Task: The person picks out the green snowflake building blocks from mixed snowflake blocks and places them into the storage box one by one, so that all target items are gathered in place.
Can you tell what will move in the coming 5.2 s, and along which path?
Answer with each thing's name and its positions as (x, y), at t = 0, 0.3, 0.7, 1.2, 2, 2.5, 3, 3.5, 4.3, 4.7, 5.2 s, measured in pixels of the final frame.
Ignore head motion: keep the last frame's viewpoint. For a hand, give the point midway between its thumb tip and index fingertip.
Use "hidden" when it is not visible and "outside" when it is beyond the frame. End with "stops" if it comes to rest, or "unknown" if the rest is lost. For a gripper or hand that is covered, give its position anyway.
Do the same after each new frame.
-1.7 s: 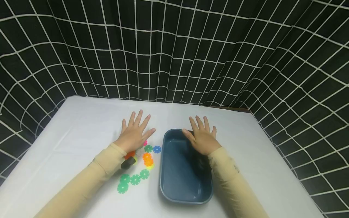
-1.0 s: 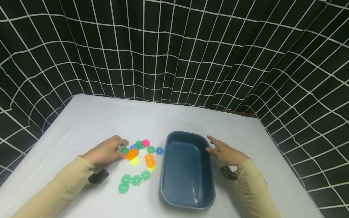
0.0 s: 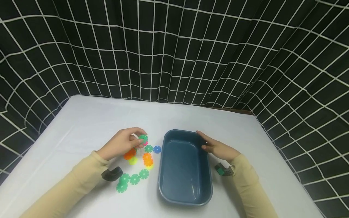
green snowflake block: (143, 139) (171, 144) (174, 176) (172, 190) (172, 186) stops
green snowflake block: (136, 143) (136, 143) (136, 143) (136, 143) (136, 143) (136, 143) (137, 144) (135, 143) (160, 129) (171, 147) (176, 166)
left hand: (148, 140) (175, 145) (179, 175) (176, 188) (177, 168) (136, 144) (143, 145) (138, 143) (163, 127) (176, 146) (182, 165)

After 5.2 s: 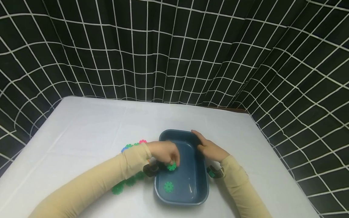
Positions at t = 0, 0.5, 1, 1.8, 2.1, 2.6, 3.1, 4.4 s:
green snowflake block: (172, 166) (168, 175) stops
green snowflake block: (136, 145) (136, 145) (136, 145) (136, 145) (136, 145) (136, 145) (136, 147) (161, 140)
left hand: (177, 165) (174, 174) (176, 155) (135, 143) (135, 145) (136, 147) (136, 148) (165, 139)

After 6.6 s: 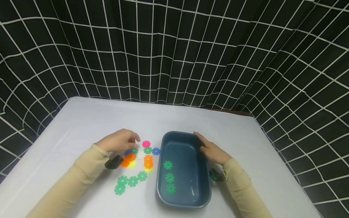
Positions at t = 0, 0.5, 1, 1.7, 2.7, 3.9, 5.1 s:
green snowflake block: (135, 151) (134, 150) (134, 150) (135, 145) (176, 148) hidden (167, 158)
left hand: (141, 145) (141, 149) (138, 150) (138, 145) (182, 148) (175, 159) (153, 152)

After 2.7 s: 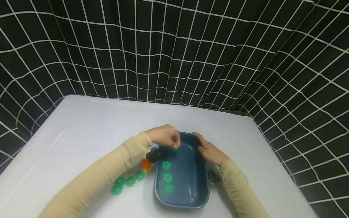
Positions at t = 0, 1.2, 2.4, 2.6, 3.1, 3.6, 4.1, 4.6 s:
green snowflake block: (174, 148) hidden (165, 158) stops
left hand: (180, 147) (173, 159) (151, 152) (150, 152) (149, 152) (147, 153) stops

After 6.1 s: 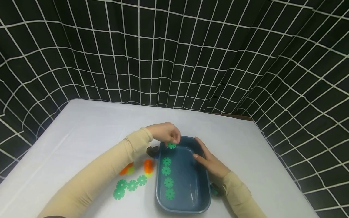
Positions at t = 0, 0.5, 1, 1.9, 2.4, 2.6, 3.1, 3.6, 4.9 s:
green snowflake block: (172, 145) hidden hidden (167, 153) stops
green snowflake block: hidden hidden hidden hidden hidden hidden (127, 160) (128, 159) (183, 177)
left hand: (180, 143) (176, 151) (174, 155) (136, 158) (132, 162) (131, 162) (133, 163) (130, 160) (189, 176)

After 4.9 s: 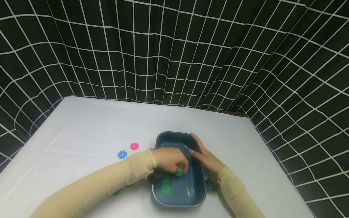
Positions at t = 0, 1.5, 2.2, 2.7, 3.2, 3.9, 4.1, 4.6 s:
green snowflake block: (179, 173) (176, 190) stops
green snowflake block: (115, 190) (115, 190) (115, 190) (116, 189) (112, 190) (141, 154) (166, 152) (177, 173)
left hand: (185, 172) (183, 180) (125, 182) (124, 190) (119, 191) (149, 153) (173, 152) (185, 172)

